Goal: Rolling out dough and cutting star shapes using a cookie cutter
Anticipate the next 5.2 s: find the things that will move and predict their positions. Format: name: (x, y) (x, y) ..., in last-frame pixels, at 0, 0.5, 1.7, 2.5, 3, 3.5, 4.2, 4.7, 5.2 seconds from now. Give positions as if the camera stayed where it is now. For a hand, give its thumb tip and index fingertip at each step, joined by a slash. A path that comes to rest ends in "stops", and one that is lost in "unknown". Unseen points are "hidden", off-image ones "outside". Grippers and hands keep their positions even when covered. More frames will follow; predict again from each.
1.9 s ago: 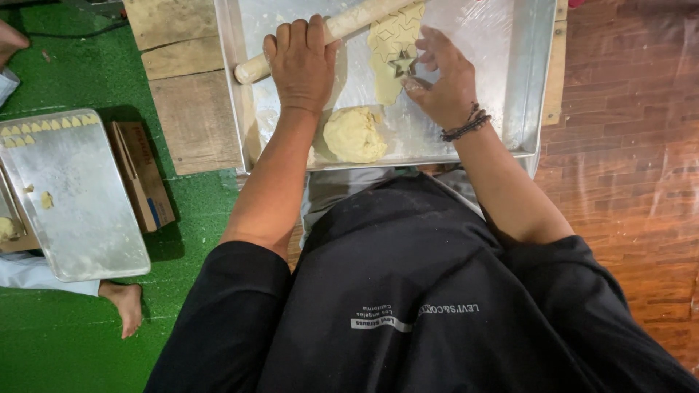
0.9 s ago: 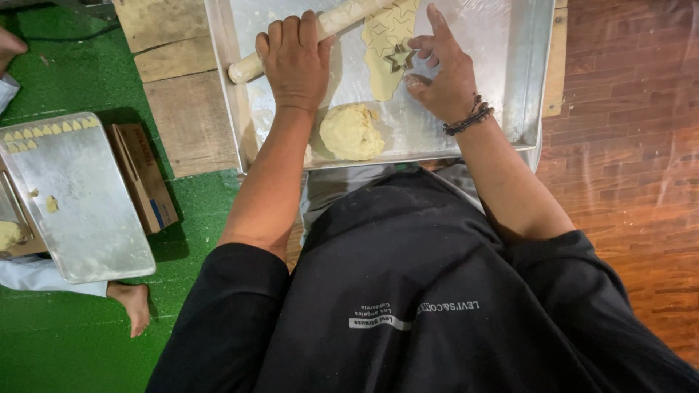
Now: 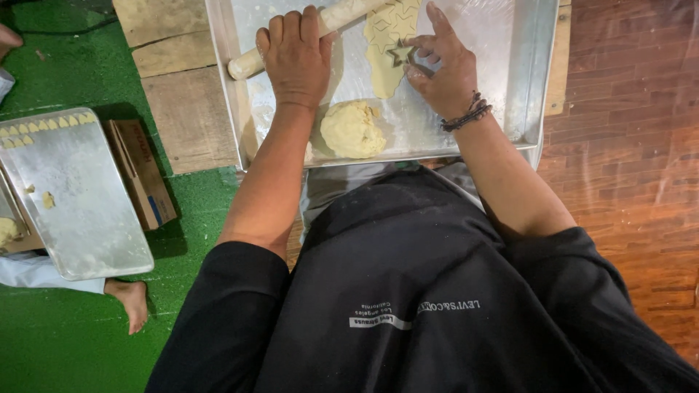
wooden rolling pin: (341, 14) (341, 14) (373, 69) (374, 56) (371, 53) (372, 48) (372, 60) (374, 60) (373, 70)
left hand: (330, 35)/(312, 9) (331, 33)/(312, 9) (360, 80)/(350, 54) (359, 40)/outside (360, 29)/outside (358, 23)/outside (362, 51)/(347, 8) (365, 54)/(349, 11) (363, 65)/(349, 24)
right hand: (409, 71)/(433, 6) (409, 71)/(431, 6) (435, 32)/(441, 2) (424, 12)/outside unknown

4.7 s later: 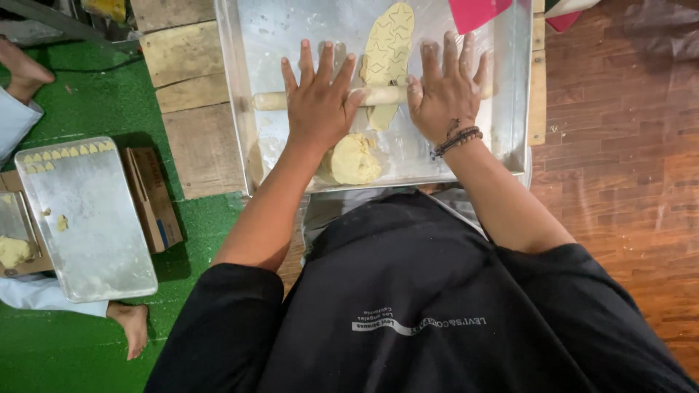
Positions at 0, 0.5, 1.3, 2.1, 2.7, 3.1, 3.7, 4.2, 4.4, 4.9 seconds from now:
wooden rolling pin: (374, 96) (373, 105) (377, 91) (348, 61) stops
metal star cookie cutter: (393, 84) (393, 84) (393, 84) (399, 97) (391, 111) stops
left hand: (365, 90)/(351, 55) (364, 100)/(351, 65) (351, 105)/(341, 84) (333, 81)/(315, 66) stops
right hand: (411, 74)/(424, 39) (409, 83)/(422, 52) (415, 69)/(435, 36) (405, 110)/(403, 72) (394, 119)/(399, 91) (390, 124)/(395, 83) (391, 123)/(403, 83) stops

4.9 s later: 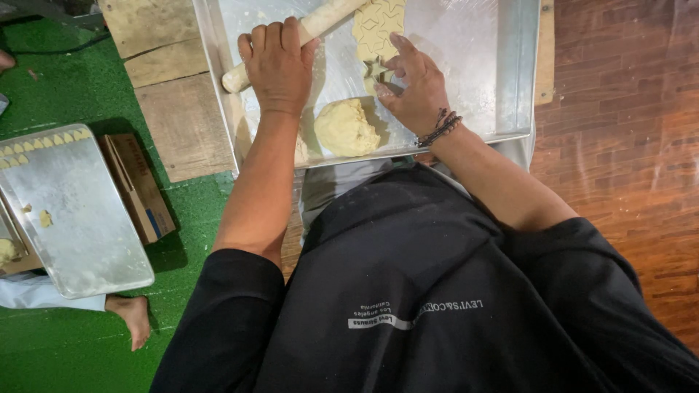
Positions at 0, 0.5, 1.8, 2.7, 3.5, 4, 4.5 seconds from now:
wooden rolling pin: (325, 17) (326, 18) (352, 25) (364, 67) (362, 69) stops
left hand: (316, 38)/(293, 21) (315, 38)/(293, 20) (329, 45)/(312, 27) (344, 55)/(330, 31) (340, 55)/(323, 24) stops
right hand: (381, 87)/(394, 36) (381, 87)/(394, 37) (392, 71)/(414, 30) (405, 13)/outside (405, 19)/outside (404, 21)/outside (405, 21)/outside

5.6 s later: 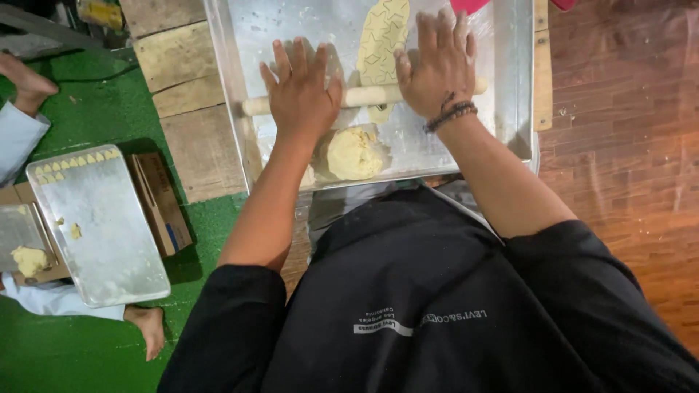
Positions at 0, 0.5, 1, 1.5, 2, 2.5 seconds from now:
wooden rolling pin: (366, 96) (362, 96) (363, 94) (364, 89) (363, 90) (247, 21)
left hand: (336, 79)/(318, 46) (335, 79)/(316, 49) (335, 76)/(315, 47) (339, 73)/(319, 45) (335, 104)/(328, 82) (260, 89)/(240, 75)
right hand: (400, 53)/(422, 16) (399, 60)/(418, 21) (398, 56)/(416, 16) (402, 53)/(418, 16) (419, 53)/(431, 24) (440, 66)/(444, 47)

